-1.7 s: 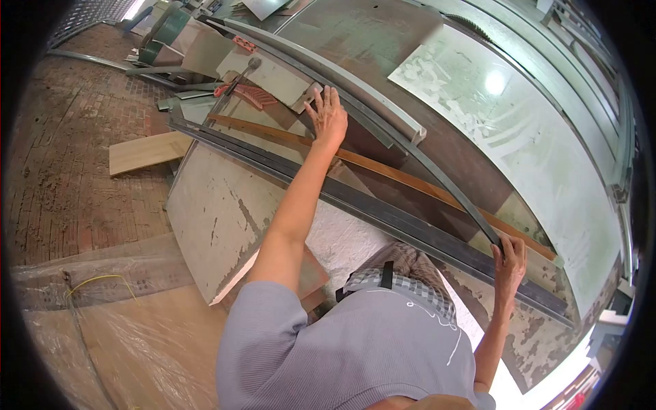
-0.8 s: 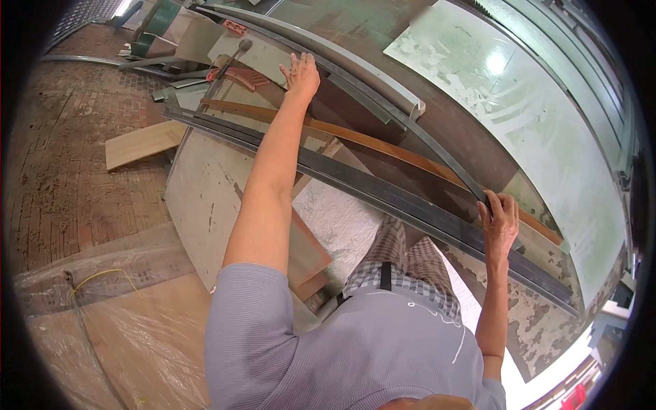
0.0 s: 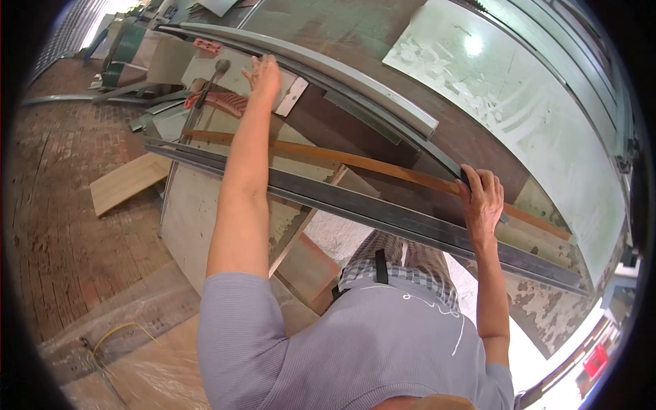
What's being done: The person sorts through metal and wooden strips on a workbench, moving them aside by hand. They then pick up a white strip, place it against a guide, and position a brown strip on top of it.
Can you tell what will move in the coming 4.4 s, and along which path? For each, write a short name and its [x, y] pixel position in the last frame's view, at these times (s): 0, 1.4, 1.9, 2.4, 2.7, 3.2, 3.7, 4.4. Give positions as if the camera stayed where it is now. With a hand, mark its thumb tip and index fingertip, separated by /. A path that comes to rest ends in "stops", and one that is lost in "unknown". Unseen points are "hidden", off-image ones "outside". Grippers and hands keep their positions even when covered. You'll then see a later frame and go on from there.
dark grey strip: [336, 85] [276, 62] [280, 63] [270, 58] [260, 60] [230, 54] [205, 26] [381, 173]
left hand: [272, 68]/[270, 57] [272, 75]/[270, 57] [264, 69]/[262, 54] [264, 71]/[263, 55] [264, 72]/[259, 56] [223, 44]/[252, 41] [181, 26]/[214, 13] [487, 303]/[492, 279]
right hand: [463, 185]/[467, 167] [324, 96]/[308, 76] [368, 119]/[355, 96] [311, 85]/[307, 72] [328, 94]/[323, 79] [326, 98]/[318, 78] [314, 34]/[318, 19] [559, 288]/[565, 277]

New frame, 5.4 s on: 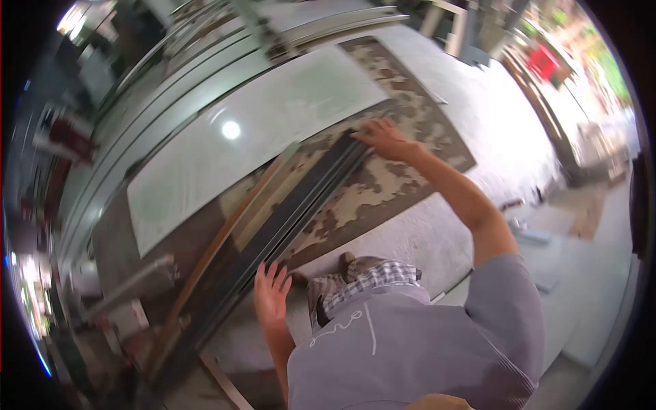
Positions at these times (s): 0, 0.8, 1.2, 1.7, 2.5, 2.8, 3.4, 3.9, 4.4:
white strip: hidden [411, 74] [411, 74] [411, 74] [411, 74] [411, 74] [399, 81] [419, 71] [464, 119]
left hand: [259, 273]/[263, 263] [297, 239]/[305, 249] [367, 252]/[365, 222] [509, 157]/[505, 150] [511, 119]/[506, 116] [489, 100]/[483, 99] [393, 63]/[388, 74] [424, 50]/[424, 55] [519, 101]/[509, 98]
right hand: [374, 145]/[354, 133] [421, 247]/[424, 246] [419, 247]/[423, 229] [515, 161]/[513, 161] [524, 127]/[522, 128] [496, 102]/[497, 104] [452, 72]/[450, 74] [445, 68]/[434, 63] [469, 77]/[457, 72]

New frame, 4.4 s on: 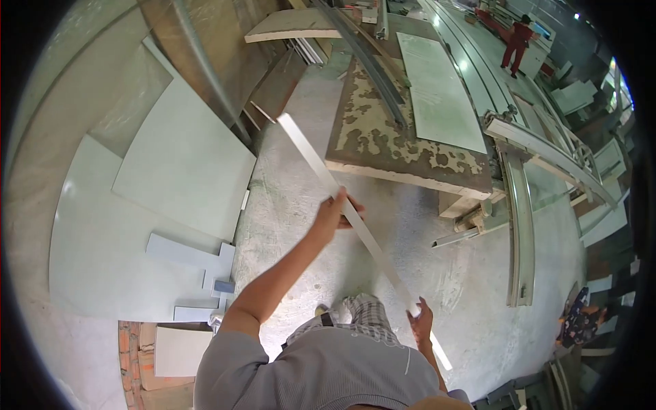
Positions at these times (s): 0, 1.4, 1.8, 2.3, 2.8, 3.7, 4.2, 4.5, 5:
white strip: [367, 238] [318, 104] [331, 73] [357, 66] [372, 52] [381, 36] [381, 30] stops
left hand: [342, 187]/[354, 203] [306, 78]/[313, 86] [320, 47]/[324, 54] [351, 43]/[354, 50] [369, 33]/[370, 38] [379, 24]/[377, 22] [379, 18]/[377, 16] [382, 23]/[381, 20] unknown
right hand: [405, 315]/[420, 298] [344, 211]/[371, 190] [301, 146]/[328, 136] [319, 118]/[335, 109] [351, 74]/[364, 67] [375, 45]/[385, 43] [376, 38]/[384, 34] [377, 38]/[384, 32] [371, 40]/[380, 35]

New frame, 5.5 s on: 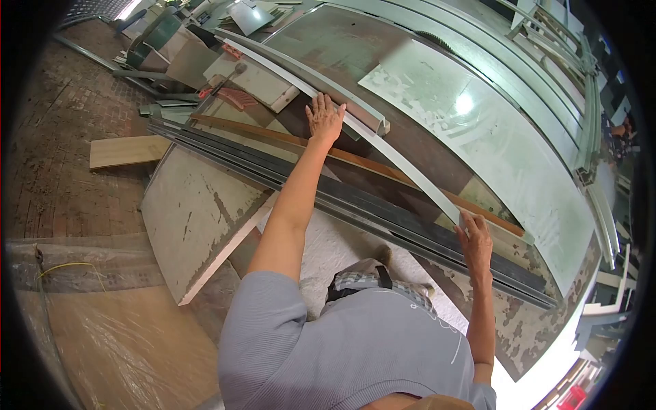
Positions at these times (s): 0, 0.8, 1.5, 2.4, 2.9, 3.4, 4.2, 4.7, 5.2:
white strip: [346, 118] [319, 95] [303, 82] [265, 65] [256, 59] [257, 58] [248, 56] [232, 45] [257, 78]
left hand: [344, 105]/[325, 94] [326, 92]/[305, 81] [333, 104]/[318, 92] [287, 78]/[280, 74] [269, 72]/[267, 67] [262, 66]/[259, 63] [268, 64]/[260, 65] [235, 42]/[249, 42] [230, 76]/[251, 74]
right hand: [458, 230]/[465, 212] [411, 179]/[413, 159] [365, 144]/[360, 125] [321, 107]/[311, 93] [300, 91]/[290, 79] [299, 88]/[289, 77] [286, 79]/[283, 71] [261, 55]/[268, 54] [348, 111]/[339, 94]

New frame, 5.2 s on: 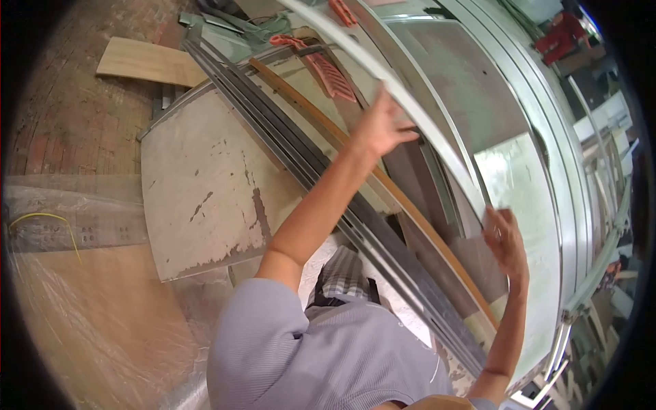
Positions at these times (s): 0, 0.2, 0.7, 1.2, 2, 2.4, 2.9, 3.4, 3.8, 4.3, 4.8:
white strip: [402, 97] [370, 215] [413, 256] [405, 248] [369, 243] stops
brown wood-grain strip: [390, 187] [390, 187] [390, 187] [390, 187] [404, 218] [416, 223] [422, 201] [429, 189] [423, 193] [420, 190] [418, 183]
left hand: [376, 75]/[396, 86] [337, 174]/[350, 172] [407, 258]/[402, 249] [422, 281]/[401, 259] [411, 254]/[415, 250] [453, 303]/[449, 290] [466, 249]/[457, 251] [474, 229]/[473, 206] [468, 220]/[466, 196] [459, 191]/[454, 165] [455, 186]/[451, 159]
right hand: [485, 234]/[488, 209] [479, 343]/[483, 329] [485, 370]/[489, 363] [498, 358]/[511, 350] [479, 393]/[488, 387] outside/[464, 404] [455, 408]/[465, 403] [475, 388]/[485, 381] [477, 384]/[487, 377] [478, 371]/[488, 364] [480, 366]/[490, 358]

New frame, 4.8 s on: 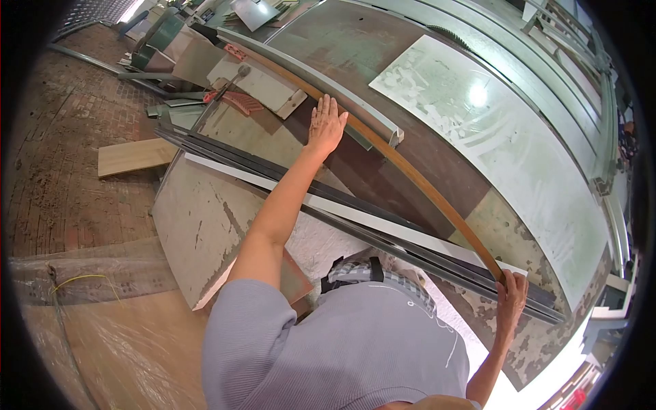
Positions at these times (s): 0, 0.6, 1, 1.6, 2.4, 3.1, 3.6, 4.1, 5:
brown wood-grain strip: [381, 146] [356, 122] [359, 121] [351, 118] [319, 95] [303, 86] [296, 81] [295, 81] [286, 76]
left hand: [344, 115]/[330, 98] [310, 87]/[299, 75] [325, 94]/[309, 82] [322, 93]/[307, 85] [290, 72]/[278, 67] [279, 67]/[268, 62] [271, 64]/[261, 58] [290, 77]/[283, 71] [280, 69]/[271, 64]
right hand: [502, 288]/[508, 272] [470, 236]/[474, 221] unknown

